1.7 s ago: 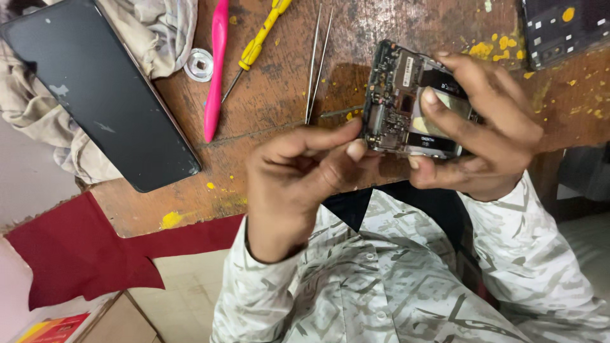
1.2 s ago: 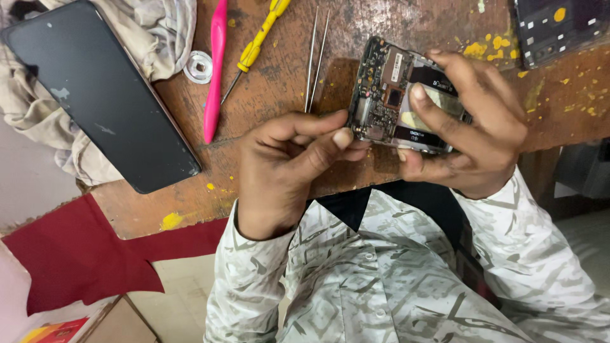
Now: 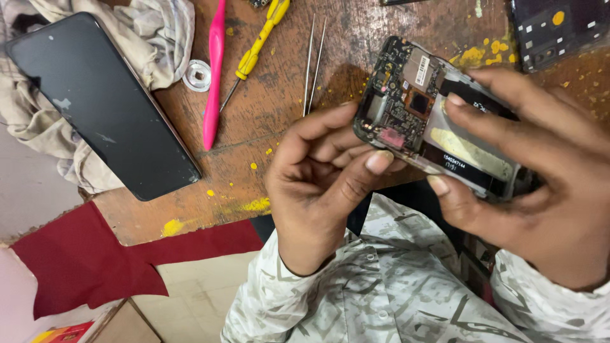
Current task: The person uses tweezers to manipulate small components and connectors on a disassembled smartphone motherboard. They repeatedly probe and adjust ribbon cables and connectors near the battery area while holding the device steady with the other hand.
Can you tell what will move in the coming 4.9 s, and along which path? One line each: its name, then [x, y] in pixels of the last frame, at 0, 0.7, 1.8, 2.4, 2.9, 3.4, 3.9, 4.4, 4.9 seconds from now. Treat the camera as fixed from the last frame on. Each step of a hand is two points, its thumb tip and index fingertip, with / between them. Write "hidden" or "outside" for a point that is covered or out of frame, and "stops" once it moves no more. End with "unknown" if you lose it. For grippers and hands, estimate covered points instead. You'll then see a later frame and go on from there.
disassembled smartphone with exposed motherboard: [440, 122] [441, 107] [504, 104] [458, 80] [446, 108] [473, 129] [460, 156] [477, 175] [453, 163]
left hand: [373, 159]/[350, 114] [379, 107]/[353, 61] [443, 167]/[446, 120] [409, 135]/[420, 106] [393, 153]/[366, 97] [421, 151]/[416, 112] [442, 176]/[438, 142] [434, 208]/[451, 178] [404, 172]/[398, 161]
right hand: [432, 180]/[459, 101] [441, 129]/[433, 93] [483, 148]/[496, 106] [430, 96]/[438, 78] [421, 129]/[436, 99] [437, 146]/[453, 115] [424, 166]/[456, 140] [439, 185]/[456, 158] [423, 180]/[454, 141]

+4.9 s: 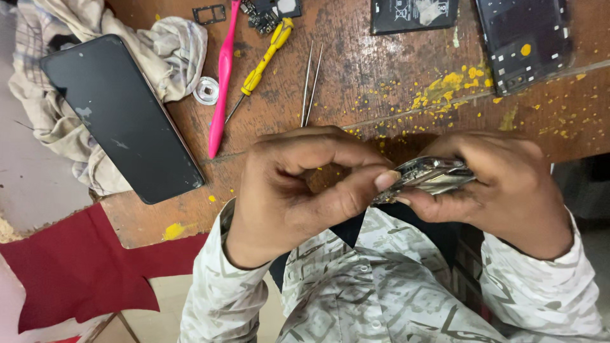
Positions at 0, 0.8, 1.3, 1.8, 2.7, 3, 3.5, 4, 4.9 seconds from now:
disassembled smartphone with exposed motherboard: [426, 178] [411, 191] [413, 188] [413, 190] [420, 196] [419, 183] [413, 125] [409, 121] [403, 125]
metal tweezers: [310, 91] [310, 91] [310, 91] [310, 91] [310, 91] [310, 91] [310, 91] [297, 191] [273, 154]
left hand: [379, 184]/[375, 175] [359, 183]/[372, 161] [348, 179]/[366, 154] [348, 182]/[365, 159] [353, 206]/[369, 187] [351, 201]/[364, 175] [323, 128]/[300, 92] [289, 199]/[303, 144] [322, 151]/[296, 140]
right hand: [405, 194]/[431, 160] [409, 218]/[417, 172] [412, 219]/[418, 162] [411, 221]/[421, 162] [421, 219]/[438, 175] [424, 194]/[435, 156] [421, 141]/[451, 129] [429, 141]/[447, 127] [413, 140]/[430, 123]

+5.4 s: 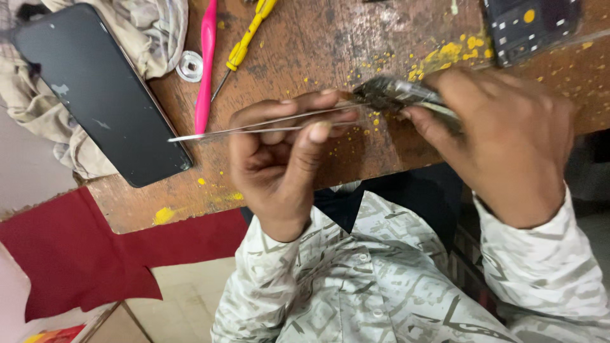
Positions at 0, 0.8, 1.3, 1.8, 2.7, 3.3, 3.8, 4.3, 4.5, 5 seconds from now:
disassembled smartphone with exposed motherboard: [412, 98] [390, 118] [389, 105] stops
metal tweezers: [267, 125] [298, 99] [298, 99] [298, 99] [298, 99] hidden hidden hidden hidden hidden
yellow screwdriver: [239, 50] [239, 50] [257, 52] outside outside [346, 31] outside outside hidden hidden
left hand: [313, 130]/[287, 118] [264, 115]/[256, 90] [239, 76]/[222, 64] [263, 23]/[260, 11] outside [352, 133]/[359, 52] [382, 47]/outside [413, 43]/outside [420, 41]/outside [424, 39]/outside
right hand: [413, 113]/[441, 96] [397, 134]/[432, 106] [400, 136]/[433, 103] [397, 132]/[406, 114] [409, 129]/[408, 115] [394, 127]/[416, 94] [393, 121]/[416, 89] [397, 112]/[417, 82] stops

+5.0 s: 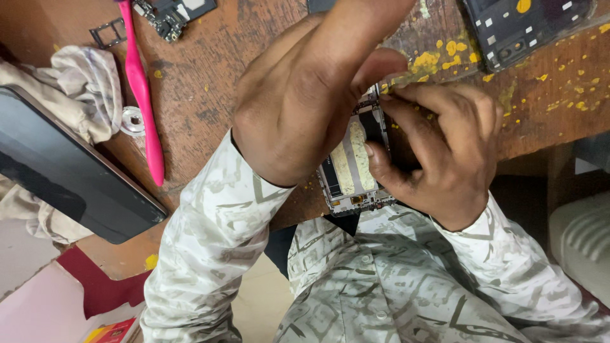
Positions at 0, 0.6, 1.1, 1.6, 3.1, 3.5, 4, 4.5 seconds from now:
yellow screwdriver: hidden hidden hidden [405, 43] [458, 34] [439, 79] [437, 58] [435, 37]
left hand: [383, 62]/outside [412, 96]/[439, 42] [377, 100]/[436, 52] [423, 63]/[404, 17] unknown
right hand: [367, 141]/[389, 100] [368, 139]/[393, 102] [372, 142]/[397, 105] [376, 145]/[394, 107] [390, 205]/[377, 154] [392, 201]/[379, 152] stops

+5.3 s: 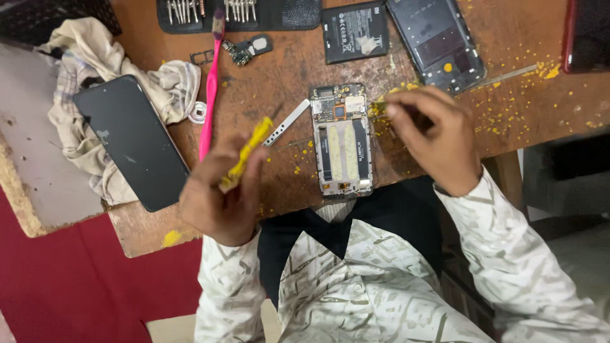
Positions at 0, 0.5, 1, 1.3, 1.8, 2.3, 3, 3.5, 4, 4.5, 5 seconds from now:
yellow screwdriver: [253, 145] [236, 149] [255, 142] [255, 141] [254, 138] [256, 133] [248, 129] stops
left hand: [258, 147]/[227, 156] [254, 156]/[237, 178] [267, 155]/[250, 170] [265, 155]/[250, 170] [264, 152]/[250, 166] [272, 151]/[254, 153] [354, 213]/[312, 128] [353, 209]/[314, 131] [356, 211]/[314, 132] [355, 209]/[314, 133] [347, 204]/[300, 140]
right hand: [391, 108]/[392, 98] [367, 93]/[372, 87] [369, 93]/[375, 93] [368, 97]/[375, 98] [371, 98]/[376, 99] [367, 93]/[372, 87] [359, 94]/[364, 87] [359, 94]/[361, 89] [420, 45]/[424, 44] [432, 26]/[437, 29] [359, 161]/[369, 130]

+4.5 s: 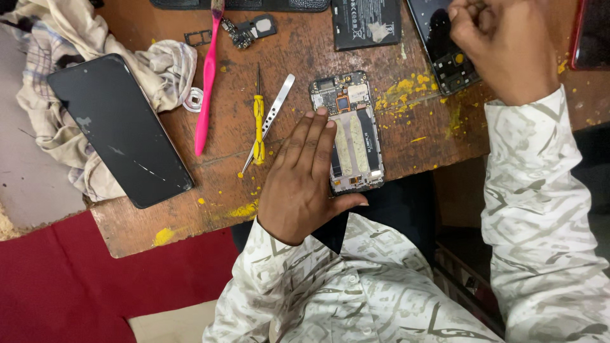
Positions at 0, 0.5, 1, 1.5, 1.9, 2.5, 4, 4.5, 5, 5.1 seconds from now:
disassembled smartphone with exposed motherboard: [347, 131] [347, 131] [347, 131] [348, 131] [341, 122] [359, 135] stops
metal tweezers: [268, 123] [268, 123] [268, 123] [250, 118] [254, 111] [233, 130] [235, 113] [232, 111] [238, 113] [239, 115]
yellow screwdriver: [258, 115] [258, 115] [258, 97] [233, 118] [225, 103] stops
left hand: [366, 204]/[328, 123] [358, 199]/[316, 130] [259, 136]/[254, 101] [221, 145]/[218, 130] [252, 140]/[234, 126] [236, 126]/[233, 109] [240, 115]/[237, 111] [241, 113]/[240, 109] [247, 112]/[244, 110] [255, 116]/[247, 114]
right hand: [456, 14]/[460, 17] [372, 154]/[384, 122] [361, 205]/[362, 142] [360, 195]/[369, 122] [355, 168]/[378, 109] [385, 182]/[381, 110] stops

